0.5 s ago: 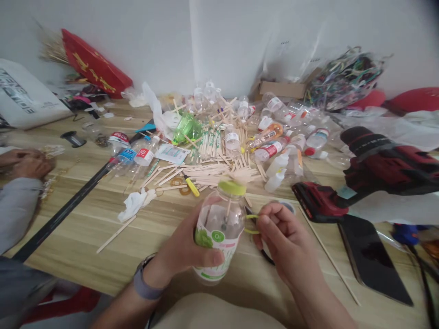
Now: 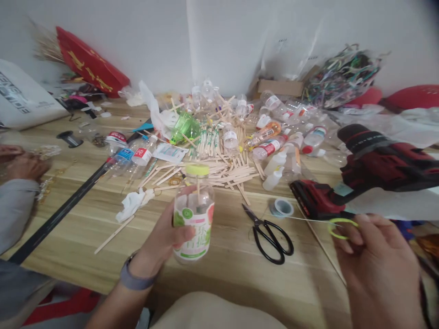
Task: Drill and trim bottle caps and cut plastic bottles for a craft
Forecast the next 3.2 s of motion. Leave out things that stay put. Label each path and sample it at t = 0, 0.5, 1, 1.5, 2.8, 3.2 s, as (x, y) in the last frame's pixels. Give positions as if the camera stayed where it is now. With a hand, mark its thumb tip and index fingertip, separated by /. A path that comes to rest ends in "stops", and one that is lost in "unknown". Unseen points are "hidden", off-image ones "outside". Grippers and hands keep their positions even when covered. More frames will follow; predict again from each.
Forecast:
green-labelled bottle with yellow-green cap: (213, 233) (210, 233) (197, 222) (185, 223) hidden (84, 229)
yellow-green pull ring on a string: (343, 228) (270, 229) (305, 231) (318, 228) hidden hidden
right hand: (348, 212)/(364, 222) (281, 213)/(285, 217) (317, 215)/(322, 223) (323, 213)/(335, 222) (247, 252)/(242, 248) (246, 258)/(239, 255)

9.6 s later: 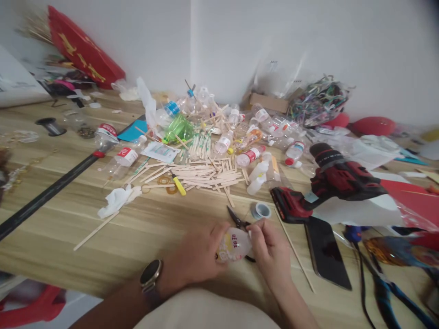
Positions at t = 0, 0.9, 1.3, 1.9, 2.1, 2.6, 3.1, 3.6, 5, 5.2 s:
small frosted bottle with pink print: (233, 245) (218, 248) (217, 248) (219, 250) (218, 249) (213, 225) (210, 221) (209, 218) (218, 227) (212, 219)
white bottle cap: hidden (239, 234) (240, 234) (242, 237) (256, 230) (276, 226) stops
small grey-blue spool: (261, 211) (261, 211) (261, 211) (261, 211) (261, 211) (261, 211) (261, 211) (266, 203) stops
left hand: (226, 266)/(231, 234) (219, 278)/(224, 249) (218, 277)/(223, 250) (217, 281)/(223, 253) (218, 281)/(224, 252) (217, 240)/(216, 211) (215, 232)/(210, 205) (217, 226)/(209, 206) (227, 246)/(223, 226) (221, 231)/(216, 217)
right hand: (252, 226)/(251, 241) (245, 234)/(239, 235) (238, 238)/(234, 227) (244, 245)/(238, 243) (254, 239)/(253, 238) (272, 229)/(274, 225) (261, 220)/(268, 207) (263, 207)/(265, 192) (273, 233)/(270, 224) (276, 231)/(273, 221)

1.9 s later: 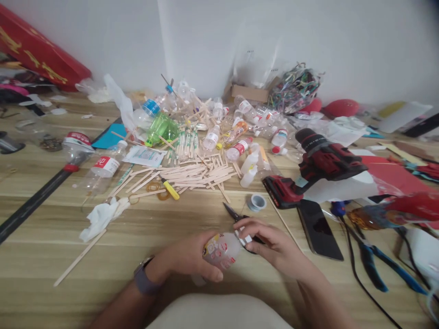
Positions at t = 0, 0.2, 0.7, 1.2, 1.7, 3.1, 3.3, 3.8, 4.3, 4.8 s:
small frosted bottle with pink print: (221, 250) (220, 251) (211, 226) (208, 222) (206, 219) (217, 227) (209, 220) (193, 220) (192, 221) (201, 234)
white bottle cap: (244, 236) (256, 225) (273, 215) stops
black scissors: (239, 219) (239, 219) (239, 219) (239, 219) (239, 219) (239, 219) (239, 219) (247, 236) (261, 254) (261, 246)
small grey-blue spool: (257, 202) (257, 202) (257, 202) (256, 202) (260, 194) stops
left hand: (223, 284)/(225, 252) (225, 285)/(226, 251) (218, 240)/(213, 210) (214, 233)/(205, 205) (216, 226)/(205, 206) (229, 246)/(221, 225) (221, 232)/(214, 217) (188, 206)/(205, 212) (187, 211)/(205, 212) (195, 228)/(219, 223)
right hand: (246, 241)/(239, 240) (255, 234)/(253, 232) (269, 218)/(270, 213) (257, 211)/(262, 197) (258, 198)/(258, 183) (270, 221)/(266, 213) (273, 218)/(269, 209) (256, 245)/(246, 231) (271, 259)/(246, 229) (257, 239)/(244, 221)

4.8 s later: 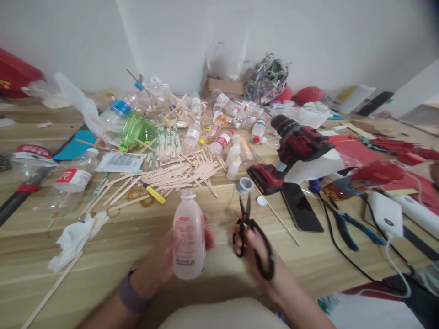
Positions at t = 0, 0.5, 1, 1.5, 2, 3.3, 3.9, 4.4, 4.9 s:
small frosted bottle with pink print: (188, 237) (182, 264) (180, 239) (188, 223) (202, 251) (207, 267) (206, 262) (211, 264) hidden
black scissors: (251, 236) (223, 231) (253, 226) (266, 234) (273, 238) (261, 281) (267, 294) (273, 300) (269, 302)
left hand: (180, 232)/(206, 221) (175, 243)/(206, 244) (177, 240)/(195, 225) (201, 235)/(191, 211) (210, 249)/(199, 216) (217, 245)/(218, 235) (227, 255)/(216, 256) (237, 263)/(221, 260) unknown
right hand: (246, 230)/(233, 214) (230, 217)/(222, 207) (234, 216)/(229, 204) (250, 229)/(244, 237) (245, 225)/(232, 213) (245, 246)/(216, 233) (254, 250)/(223, 244) (259, 256)/(224, 249) (265, 260)/(235, 263)

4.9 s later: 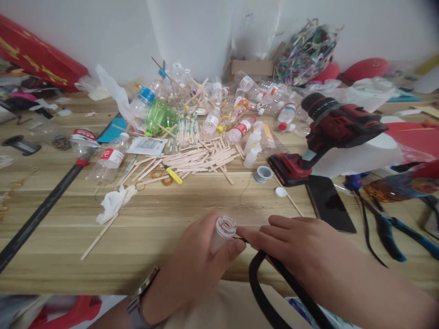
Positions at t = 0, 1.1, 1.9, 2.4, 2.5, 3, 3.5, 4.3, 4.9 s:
small frosted bottle with pink print: hidden (222, 252) (225, 253) (224, 252) (224, 255) (223, 260) stops
black scissors: (271, 270) (251, 262) (252, 261) (259, 266) (261, 267) (270, 271) stops
right hand: (275, 242)/(243, 239) (245, 236)/(229, 210) (243, 236)/(235, 205) (249, 238)/(233, 207) (250, 237)/(235, 206) (257, 235)/(236, 206) (265, 239)/(233, 206) (261, 235)/(233, 202) (262, 232)/(233, 205)

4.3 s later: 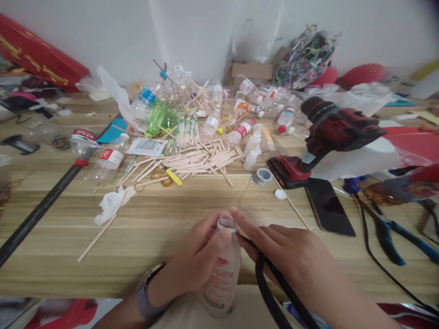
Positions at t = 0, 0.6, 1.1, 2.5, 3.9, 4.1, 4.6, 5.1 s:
left hand: (229, 227)/(237, 235) (244, 234)/(244, 229) (235, 216)/(240, 225) (233, 221)/(237, 226) (230, 220)/(232, 235) (232, 223)/(236, 235) (231, 224)/(233, 236) (229, 220)/(233, 230)
right hand: (261, 237)/(233, 204) (262, 235)/(233, 208) (261, 232)/(234, 201) (254, 247)/(233, 205) (251, 244)/(236, 205) (252, 248)/(234, 209) (253, 244)/(239, 237) (251, 237)/(238, 209)

